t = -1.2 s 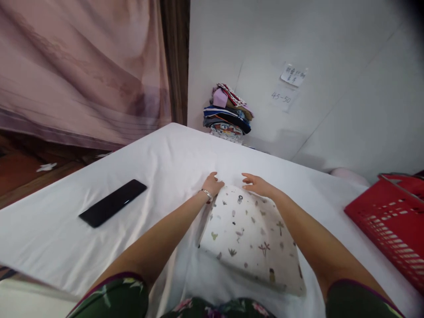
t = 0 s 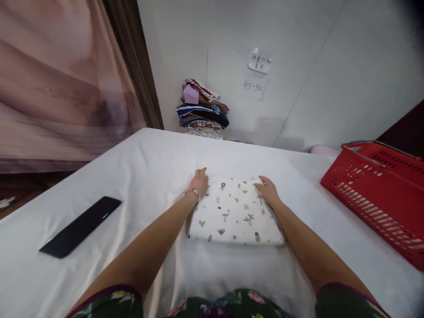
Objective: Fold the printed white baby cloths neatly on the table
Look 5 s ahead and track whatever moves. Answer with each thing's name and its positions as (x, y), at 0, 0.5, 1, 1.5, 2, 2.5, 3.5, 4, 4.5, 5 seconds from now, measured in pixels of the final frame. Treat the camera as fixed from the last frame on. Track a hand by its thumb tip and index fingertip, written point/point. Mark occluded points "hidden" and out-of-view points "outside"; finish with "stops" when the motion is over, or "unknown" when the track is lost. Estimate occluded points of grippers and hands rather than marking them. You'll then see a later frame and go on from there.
white printed baby cloth: (235, 208) (236, 210) (232, 206) (232, 206) (232, 205) (230, 204) (232, 208) (234, 207) (238, 209) (203, 208)
left hand: (207, 176)/(206, 168) (223, 191)/(219, 177) (222, 196)/(218, 183) (224, 213)/(222, 197) (220, 215)/(219, 198) (218, 212)/(218, 199) (208, 206)/(208, 198) (203, 201)/(198, 191) (206, 200)/(197, 194) (185, 177)/(181, 167)
right hand: (257, 182)/(260, 175) (248, 199)/(249, 186) (247, 216)/(247, 200) (278, 202)/(272, 195) (273, 207)/(271, 202) (270, 209)/(270, 198) (266, 193)/(269, 183) (263, 193)/(269, 185) (263, 193)/(271, 185) (238, 216)/(240, 197)

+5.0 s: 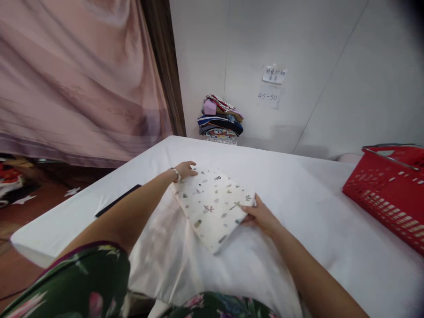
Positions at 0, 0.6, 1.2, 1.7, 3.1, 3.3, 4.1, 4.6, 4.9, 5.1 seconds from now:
white printed baby cloth: (212, 205) (202, 205) (201, 192) (200, 191) (202, 191) (202, 188) (203, 192) stops
left hand: (198, 174)/(196, 166) (202, 166)/(196, 164) (228, 193)/(222, 189) (225, 209)/(225, 207) (229, 212)/(229, 205) (212, 193)/(212, 191) (194, 192)/(187, 186) stops
right hand: (240, 209)/(246, 195) (239, 207)/(240, 198) (237, 211)/(234, 207) (236, 216)/(230, 208) (232, 190)/(231, 192) (230, 192)/(230, 196) (236, 200)/(235, 201) (231, 195)/(233, 197) (232, 197)/(233, 198) (232, 189)/(233, 192)

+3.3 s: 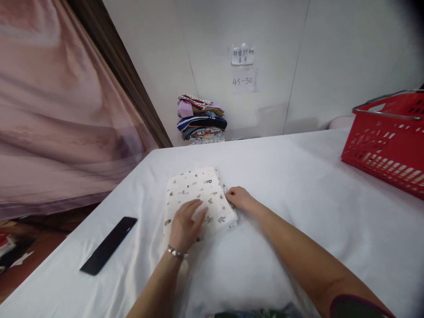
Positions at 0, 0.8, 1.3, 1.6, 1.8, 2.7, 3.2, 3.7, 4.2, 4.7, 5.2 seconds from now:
left hand: (203, 209)/(203, 205) (187, 208)/(179, 203) stops
right hand: (225, 196)/(228, 200) (234, 204)/(233, 205) (228, 200)/(230, 202) (230, 202)/(231, 203) (227, 194)/(228, 196) (224, 199)/(227, 198) (225, 199)/(226, 199) (224, 198)/(225, 194) (224, 198)/(225, 196) (225, 196)/(228, 196) (220, 191)/(226, 193)

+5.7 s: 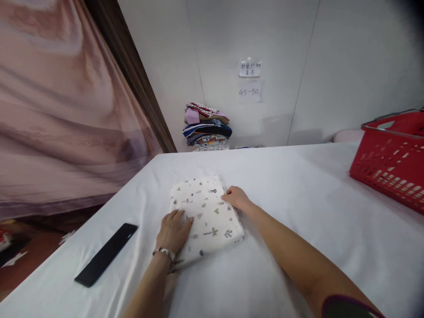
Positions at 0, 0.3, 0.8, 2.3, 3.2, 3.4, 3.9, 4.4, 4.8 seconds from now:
right hand: (223, 198)/(227, 198) (224, 194)/(226, 197) (219, 185)/(222, 188) (240, 230)/(244, 230) (246, 226)/(246, 234) (242, 237)/(243, 242) (246, 238)/(244, 239) (242, 226)/(242, 231) (241, 235)/(244, 236)

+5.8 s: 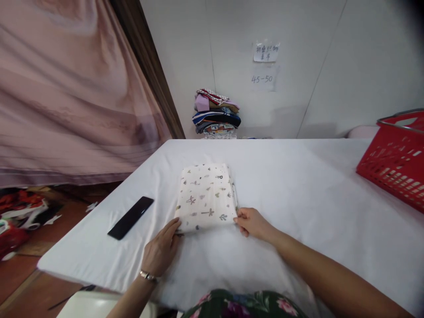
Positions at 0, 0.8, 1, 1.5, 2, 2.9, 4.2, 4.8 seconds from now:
left hand: (174, 235)/(180, 223) (204, 224)/(203, 210) (204, 224)/(202, 210) (223, 215)/(221, 201) (222, 216)/(222, 202) (230, 206)/(229, 191) (230, 205)/(229, 191) (236, 214)/(236, 196)
right hand: (236, 221)/(239, 224) (234, 208)/(237, 210) (236, 209)/(240, 211) (232, 191)/(233, 192) (231, 187)/(232, 188) (228, 174)/(229, 176) (226, 165)/(227, 166) (220, 170)/(222, 164)

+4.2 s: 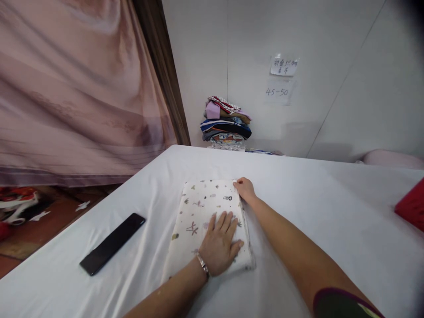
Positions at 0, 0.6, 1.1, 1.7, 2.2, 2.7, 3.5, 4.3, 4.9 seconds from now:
white printed baby cloth: (209, 223) (208, 223) (208, 223) (212, 222) (211, 221) (194, 229) stops
left hand: (241, 242)/(239, 220) (249, 258)/(248, 230) (250, 259)/(248, 237) (182, 242)/(173, 229) (181, 245)/(175, 231) (159, 246)/(156, 231) (203, 289)/(208, 267) (181, 308)/(209, 276) (183, 303)/(203, 278)
right hand: (235, 183)/(236, 184) (229, 189)/(231, 182) (229, 201)/(231, 190) (253, 250)/(254, 226) (243, 262)/(247, 229) (245, 245)/(241, 232) (237, 202)/(236, 198) (235, 204)/(244, 193) (229, 199)/(231, 189)

